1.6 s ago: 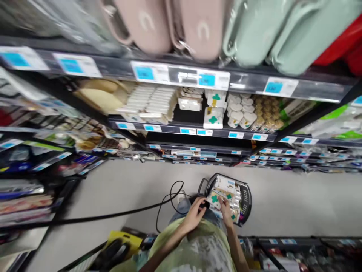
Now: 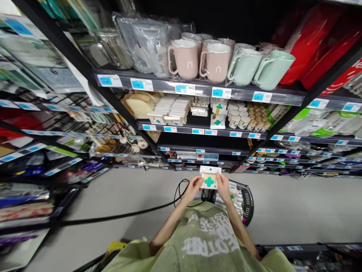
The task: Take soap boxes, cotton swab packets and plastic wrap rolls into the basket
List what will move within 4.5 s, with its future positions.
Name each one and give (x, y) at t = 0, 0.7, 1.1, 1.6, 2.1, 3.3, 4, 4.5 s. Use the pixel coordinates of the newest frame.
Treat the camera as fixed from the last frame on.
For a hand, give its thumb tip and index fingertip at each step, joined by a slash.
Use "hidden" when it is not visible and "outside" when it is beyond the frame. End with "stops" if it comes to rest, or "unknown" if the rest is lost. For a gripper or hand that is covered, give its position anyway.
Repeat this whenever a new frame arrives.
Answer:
cotton swab packet with green clover logo: (209, 179) (210, 177) (211, 176) (203, 174) (203, 174) (207, 106) hidden hidden
left hand: (204, 178)/(204, 182) (204, 177)/(204, 180) (205, 179)/(202, 171) (205, 177)/(203, 174) (201, 176)/(199, 174) (191, 173)/(196, 174) (184, 170)/(188, 170) (183, 168)/(187, 170)
right hand: (217, 174)/(214, 180) (217, 172)/(215, 179) (218, 171)/(215, 177) (212, 174)/(210, 172) (214, 173)/(214, 173) (204, 110)/(203, 111) (198, 104)/(200, 106) (199, 106)/(202, 106)

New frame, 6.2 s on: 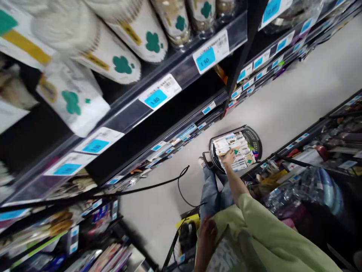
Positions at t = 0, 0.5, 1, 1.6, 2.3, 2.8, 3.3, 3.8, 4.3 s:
cotton swab packet with green clover logo: hidden (229, 157) (240, 157) (205, 207) (208, 212) (209, 210) (180, 213) (148, 216) (140, 204)
right hand: (221, 156)/(231, 150) (232, 157)/(235, 155) (236, 161)/(240, 167) (208, 204)/(214, 196) (216, 207)/(222, 198) (217, 210)/(222, 199) (190, 211)/(190, 189) (158, 224)/(154, 180) (145, 228)/(149, 167)

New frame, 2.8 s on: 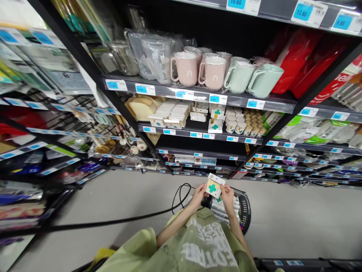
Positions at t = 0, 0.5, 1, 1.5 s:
cotton swab packet with green clover logo: (214, 187) (211, 170) (212, 158) (214, 153)
left hand: (208, 184)/(210, 187) (205, 170)/(207, 172) (205, 156)/(208, 159) (207, 152)/(209, 154)
right hand: (221, 184)/(220, 191) (219, 169)/(217, 168) (213, 162)/(219, 152) (214, 157)/(222, 148)

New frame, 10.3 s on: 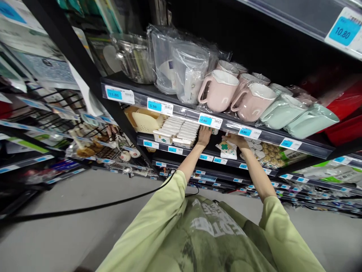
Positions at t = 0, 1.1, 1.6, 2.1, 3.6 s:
cotton swab packet with green clover logo: (228, 137) (214, 132) (216, 132) (214, 131) (212, 131)
left hand: (208, 132)/(212, 127) (208, 130)/(207, 124) (209, 140)/(213, 133) (208, 136)/(211, 129) (209, 137)/(210, 131)

